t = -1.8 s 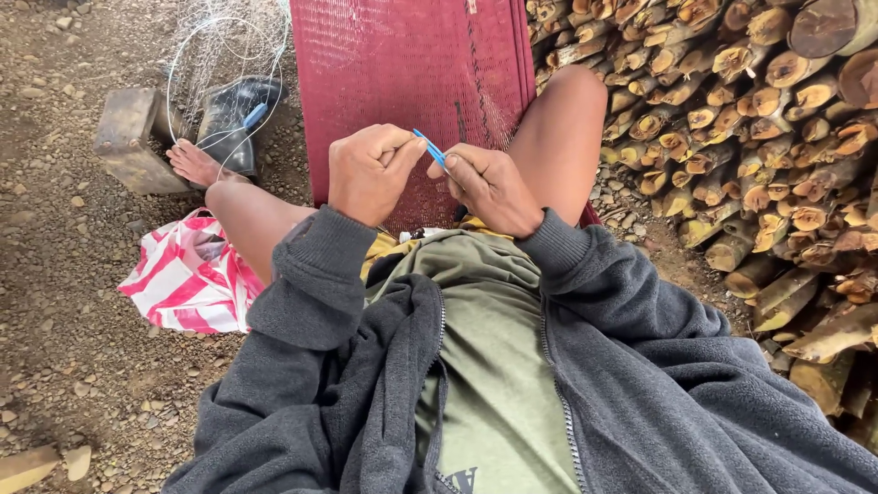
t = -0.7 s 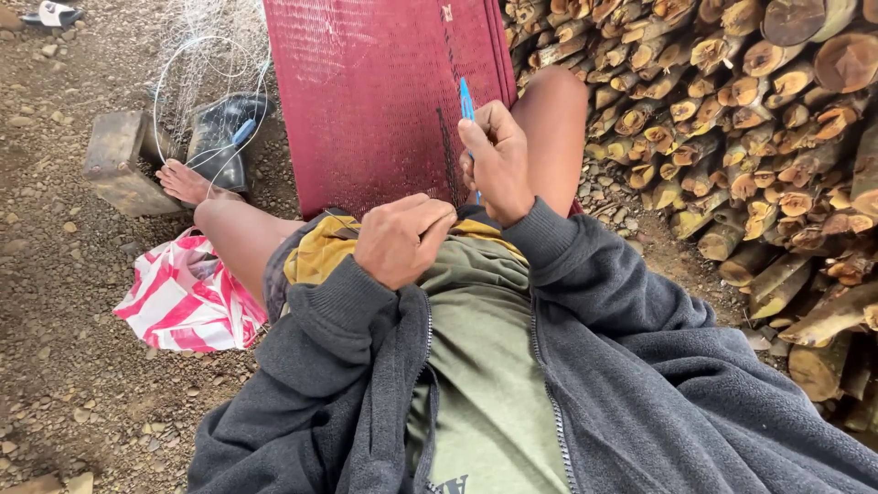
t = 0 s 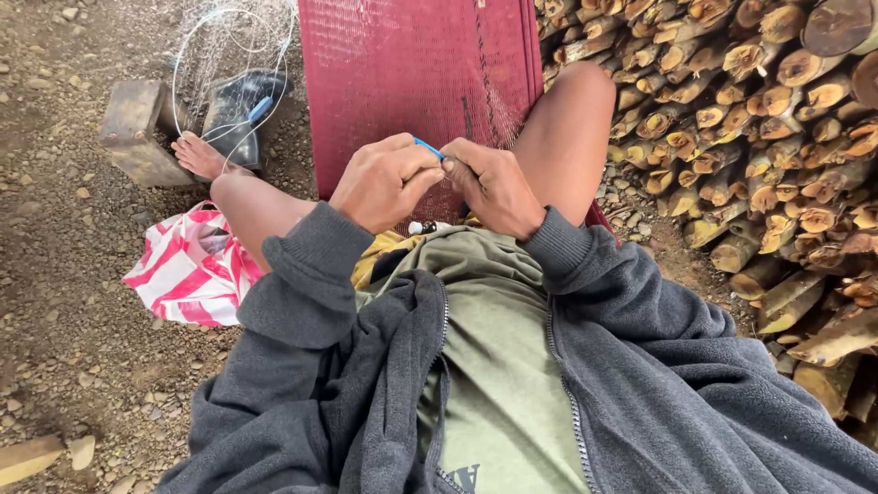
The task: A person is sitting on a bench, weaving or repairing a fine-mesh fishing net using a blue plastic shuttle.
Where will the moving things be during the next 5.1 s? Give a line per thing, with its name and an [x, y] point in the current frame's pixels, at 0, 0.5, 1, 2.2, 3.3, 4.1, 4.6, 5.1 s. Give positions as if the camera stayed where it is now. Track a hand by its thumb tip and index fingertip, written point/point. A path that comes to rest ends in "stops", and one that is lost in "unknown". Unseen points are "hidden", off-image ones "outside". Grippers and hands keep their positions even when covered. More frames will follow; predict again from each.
blue plastic netting shuttle: [439, 156] [438, 168] [439, 164] [500, 134] [461, 160] [446, 171] [436, 164] [434, 168]
left hand: [443, 169]/[444, 171] [412, 139]/[414, 147] [424, 157]/[422, 156] [484, 213]/[487, 208] [442, 156]/[449, 151] [423, 159]/[430, 162] [416, 158]/[420, 161] [410, 159]/[413, 165]
right hand: [442, 161]/[438, 171] [440, 168]/[435, 179] [444, 162]/[444, 182] [500, 111]/[478, 118] [458, 143]/[440, 140] [442, 172]/[423, 155] [439, 173]/[427, 163] [438, 181]/[429, 185]

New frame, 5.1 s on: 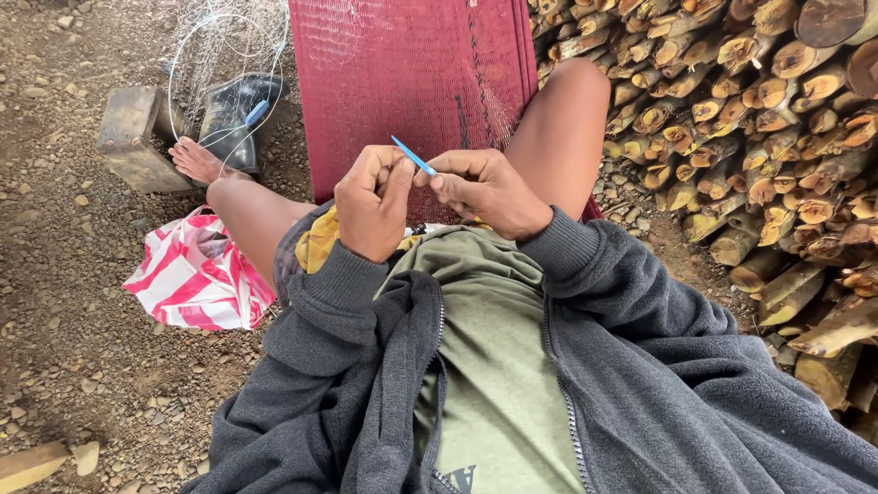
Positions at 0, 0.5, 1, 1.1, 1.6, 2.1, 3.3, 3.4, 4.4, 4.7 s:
blue plastic netting shuttle: [427, 167] [457, 145] [484, 128] [479, 129] [481, 135] [469, 174] [451, 198] stops
thin nylon thread: hidden [418, 160] [427, 158] [428, 157] [436, 155] [446, 182] hidden hidden [435, 152] [445, 161]
left hand: [403, 159]/[406, 165] [411, 166]/[427, 163] [442, 185]/[443, 169] [466, 205]/[461, 176] [404, 178]/[418, 184] [421, 186]/[432, 199] [422, 202]/[429, 209] [422, 203]/[429, 209] [430, 162]/[443, 174] [446, 170]/[449, 195]
right hand: [432, 180]/[423, 184] [453, 142]/[435, 141] [478, 121]/[458, 115] [475, 120]/[455, 115] [480, 127]/[466, 126] [462, 161]/[460, 161] [444, 175]/[446, 172] [446, 171]/[443, 166] [447, 173]/[444, 164] [451, 166]/[449, 161]

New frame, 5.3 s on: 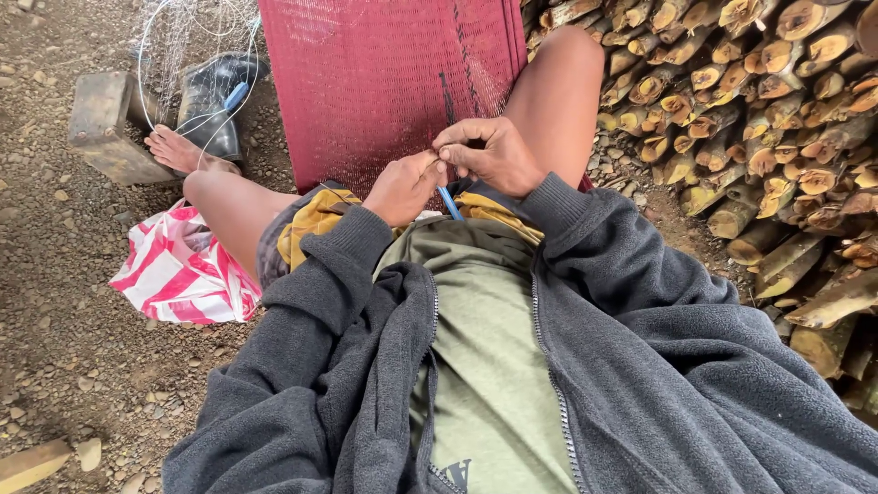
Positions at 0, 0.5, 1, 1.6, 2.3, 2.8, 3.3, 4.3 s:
left hand: [443, 162]/[437, 181] [434, 162]/[436, 180] [419, 150]/[428, 156] [424, 151]/[433, 148] [426, 158]/[434, 157] [429, 159]/[438, 161] [423, 154]/[431, 155] [423, 155]/[430, 157]
right hand: [439, 154]/[434, 141] [448, 142]/[448, 140] [447, 141]/[453, 146] [435, 161]/[437, 163] [441, 166]/[433, 149] [435, 167]/[431, 151] [457, 134]/[442, 138] [437, 166]/[436, 168]

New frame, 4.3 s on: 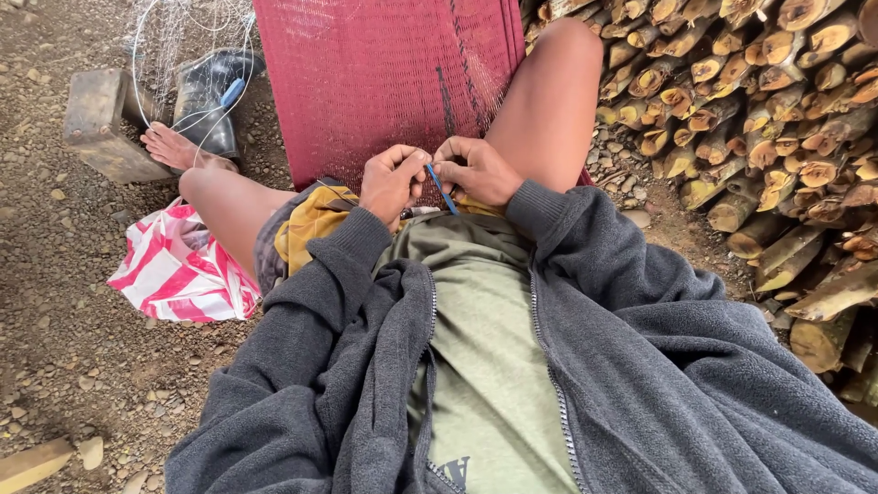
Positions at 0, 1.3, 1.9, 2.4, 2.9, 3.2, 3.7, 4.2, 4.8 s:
left hand: [422, 155]/[429, 157] [421, 156]/[429, 169] [432, 165]/[441, 166] [433, 164]/[443, 165] [424, 161]/[430, 166] [420, 158]/[431, 153] [444, 176]/[446, 171] [428, 166]/[434, 162] [429, 162]/[434, 159]
right hand: [436, 167]/[435, 169] [436, 164]/[437, 164] [449, 163]/[448, 164] [454, 163]/[451, 165] [457, 153]/[456, 154] [438, 177]/[438, 171] [449, 167]/[447, 169] [441, 177]/[434, 162] [432, 172]/[430, 163]

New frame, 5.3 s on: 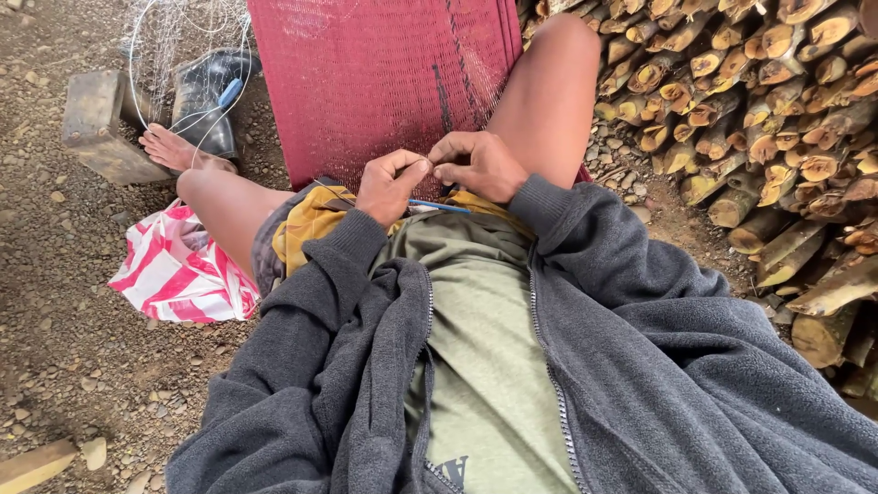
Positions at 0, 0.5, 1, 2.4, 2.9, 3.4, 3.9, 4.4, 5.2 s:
left hand: [426, 162]/[432, 160] [426, 167]/[432, 168] [422, 160]/[430, 164] [418, 165]/[424, 171] [417, 162]/[423, 164] [417, 167]/[423, 174] [420, 172]/[422, 177] [422, 175]/[424, 175] [418, 167]/[423, 169]

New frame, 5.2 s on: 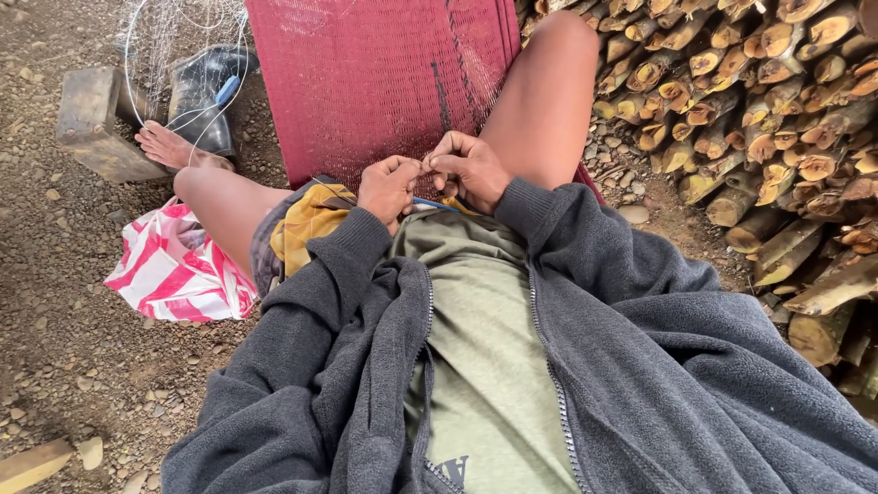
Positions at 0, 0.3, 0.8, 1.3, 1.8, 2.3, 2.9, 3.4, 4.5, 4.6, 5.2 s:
right hand: [429, 163]/[431, 156] [433, 159]/[431, 145] [429, 172]/[424, 164] [428, 172]/[428, 172] [428, 171]/[428, 171] [430, 172]/[427, 168] [430, 175]/[427, 168] [424, 176]/[425, 167] [428, 164]/[431, 164] [430, 159]/[434, 163] [447, 140]/[446, 144]

